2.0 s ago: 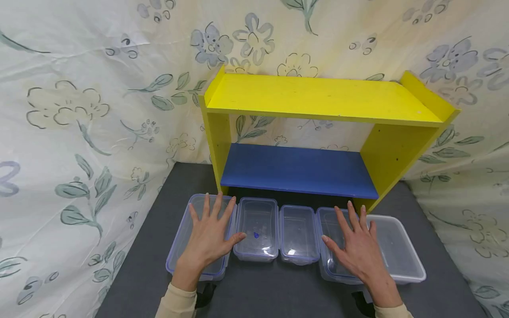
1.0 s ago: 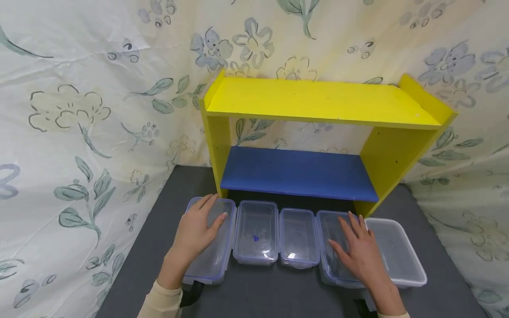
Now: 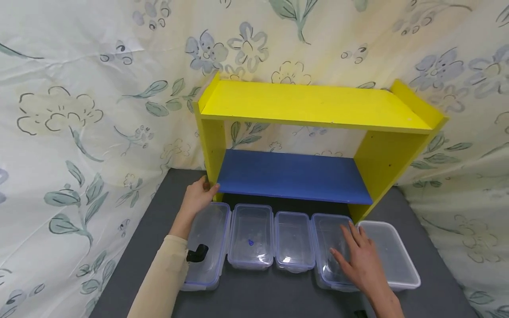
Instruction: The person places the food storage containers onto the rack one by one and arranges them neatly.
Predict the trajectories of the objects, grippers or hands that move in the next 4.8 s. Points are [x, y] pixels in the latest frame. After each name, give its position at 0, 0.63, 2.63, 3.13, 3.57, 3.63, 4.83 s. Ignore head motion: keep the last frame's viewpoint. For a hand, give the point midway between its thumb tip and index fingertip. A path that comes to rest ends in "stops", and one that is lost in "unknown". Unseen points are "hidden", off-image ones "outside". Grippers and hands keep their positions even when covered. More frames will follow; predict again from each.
clear container with white lid: [388, 255] [388, 255] hidden hidden hidden [376, 224] [363, 195]
right hand: [339, 240] [378, 244] unknown

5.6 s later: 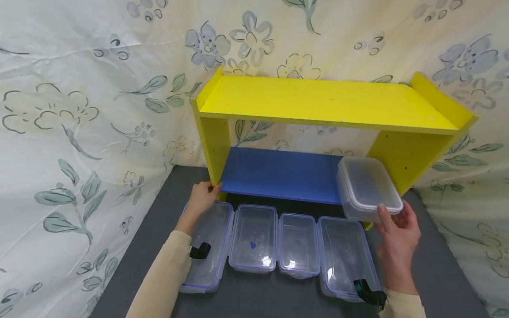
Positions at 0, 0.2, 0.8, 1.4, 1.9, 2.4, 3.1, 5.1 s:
clear container with white lid: [368, 187] [369, 184] [368, 179] [364, 173] stops
right hand: [393, 202] [394, 199] [372, 198] [368, 192] [365, 191] [377, 206] [368, 235] [386, 274]

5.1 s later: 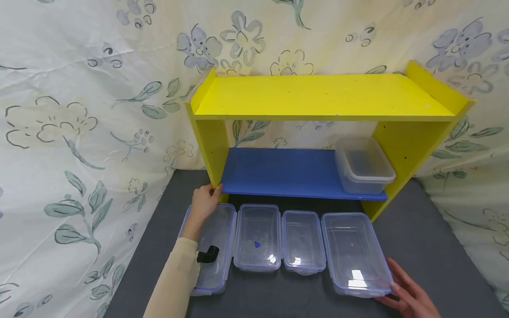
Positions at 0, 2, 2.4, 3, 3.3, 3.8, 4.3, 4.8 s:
large clear container with blue-rimmed lid: [356, 254] [352, 244] [342, 231] [331, 219] [328, 211] [324, 200] [322, 192] [320, 184]
right hand: [392, 272] [394, 269] [380, 255] [369, 240] [366, 229] [360, 216] [356, 207] [352, 200]

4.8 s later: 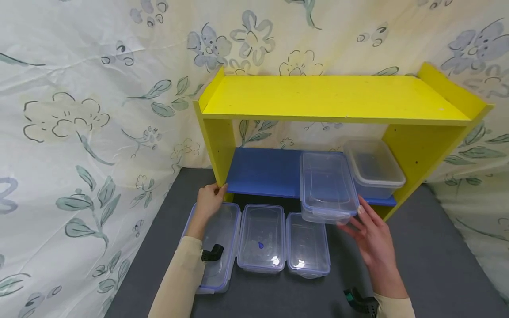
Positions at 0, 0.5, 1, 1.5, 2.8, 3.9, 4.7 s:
large clear container with blue-rimmed lid: [328, 186] [328, 186] [327, 182] [325, 174] [323, 165] stops
right hand: [360, 203] [355, 210] [324, 220] [322, 212] [321, 202] [328, 231] [328, 243]

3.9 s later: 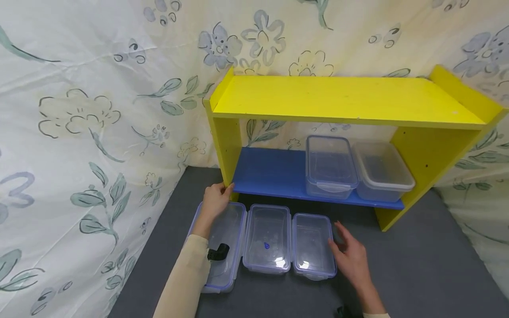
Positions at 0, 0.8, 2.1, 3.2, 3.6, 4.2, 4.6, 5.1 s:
small clear container with blue-rimmed lid: [313, 246] [313, 246] [314, 244] [316, 239] [304, 235] [290, 219] [286, 216] [282, 204]
right hand: [335, 232] [334, 244] [337, 259] [341, 256] [331, 249] [317, 238] [312, 233] [306, 220]

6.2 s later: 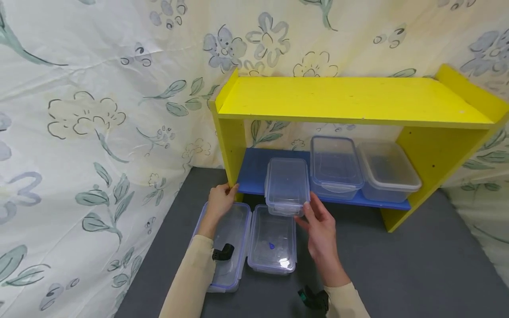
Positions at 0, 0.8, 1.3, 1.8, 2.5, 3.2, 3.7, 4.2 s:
small clear container with blue-rimmed lid: [287, 185] [288, 182] [288, 182] [289, 175] [290, 167] [290, 164] stops
right hand: [311, 198] [297, 213] [283, 217] [282, 205] [285, 197] [286, 192] [295, 196] [293, 220]

